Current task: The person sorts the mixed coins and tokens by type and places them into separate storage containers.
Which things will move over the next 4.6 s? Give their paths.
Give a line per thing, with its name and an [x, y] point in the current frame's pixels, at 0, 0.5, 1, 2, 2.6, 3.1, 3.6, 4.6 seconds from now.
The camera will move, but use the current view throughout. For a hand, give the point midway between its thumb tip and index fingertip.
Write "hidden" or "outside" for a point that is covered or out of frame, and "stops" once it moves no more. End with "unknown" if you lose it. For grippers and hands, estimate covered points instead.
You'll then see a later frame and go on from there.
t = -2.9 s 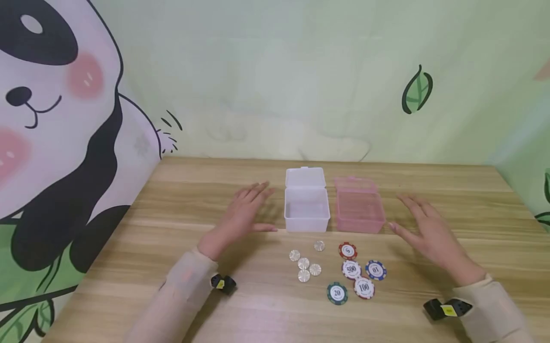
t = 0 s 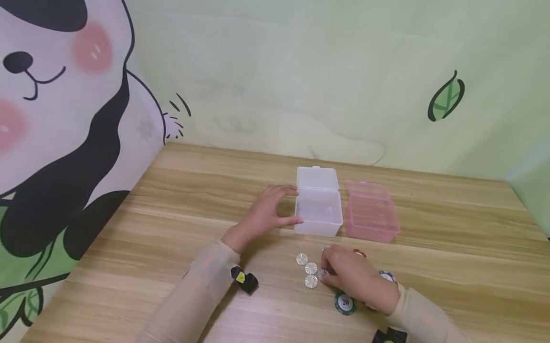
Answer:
silver coin: [323, 275] [322, 278] [324, 262] [313, 211] [305, 215] stops
right hand: [317, 267] [316, 267] [320, 253] [310, 209] [302, 210] [302, 212] [303, 212] [306, 204]

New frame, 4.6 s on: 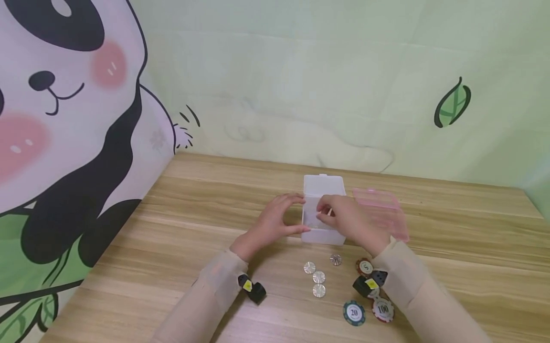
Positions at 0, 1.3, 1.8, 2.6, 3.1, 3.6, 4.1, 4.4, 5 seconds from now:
silver coin: [336, 259] [336, 259] [334, 259] [335, 260] [335, 260] [335, 261] [334, 262] [333, 261] [333, 243]
right hand: [312, 211] [326, 247] [326, 253] [327, 253] [327, 254] [327, 254] [328, 254] [327, 253] [329, 237]

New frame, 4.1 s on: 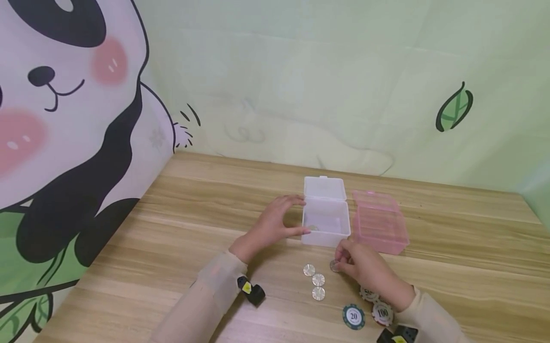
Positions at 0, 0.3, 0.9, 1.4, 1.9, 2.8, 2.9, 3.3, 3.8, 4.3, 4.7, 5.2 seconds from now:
silver coin: [334, 265] [334, 264] [334, 246] [327, 222] [317, 220] [315, 226] stops
right hand: [329, 257] [328, 256] [330, 240] [323, 219] [314, 214] [311, 219] [311, 219] [312, 219] [312, 219] [313, 215] [315, 215] [314, 228]

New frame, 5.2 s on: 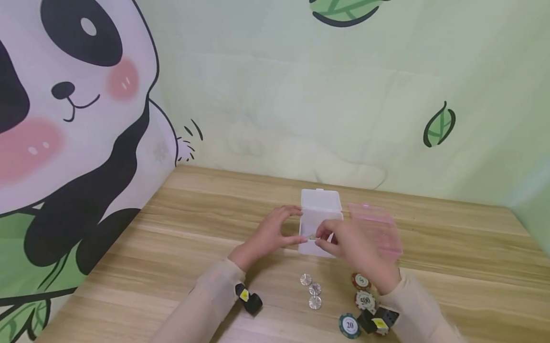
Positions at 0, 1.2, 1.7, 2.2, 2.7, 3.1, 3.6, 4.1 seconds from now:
right hand: [311, 236] [300, 270] [300, 271] [300, 271] [301, 272] [299, 269] [299, 268] [301, 265]

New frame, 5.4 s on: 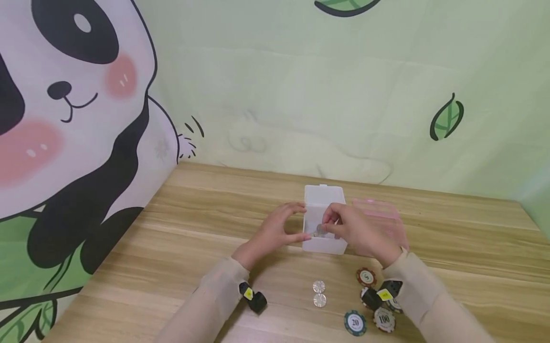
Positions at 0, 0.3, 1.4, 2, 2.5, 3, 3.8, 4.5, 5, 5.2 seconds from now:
right hand: [317, 223] [317, 220] [312, 226] [313, 224] [314, 223] [314, 222] [317, 226] [316, 253] [315, 267] [316, 272]

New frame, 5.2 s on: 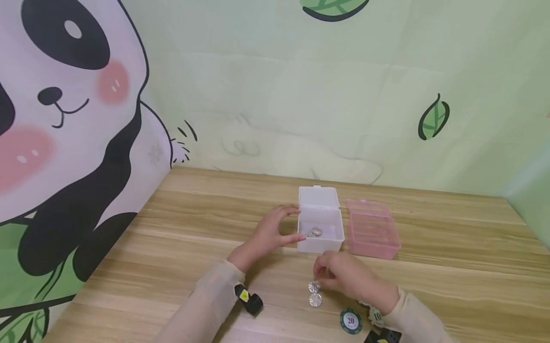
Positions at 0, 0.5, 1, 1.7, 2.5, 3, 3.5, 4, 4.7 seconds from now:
silver coin: [315, 287] [315, 287] [314, 286] [314, 286] [314, 284] [313, 285] [314, 268] [314, 237] [310, 229]
right hand: [310, 272] [308, 275] [307, 277] [308, 276] [308, 273] [308, 273] [310, 258] [310, 232] [307, 223]

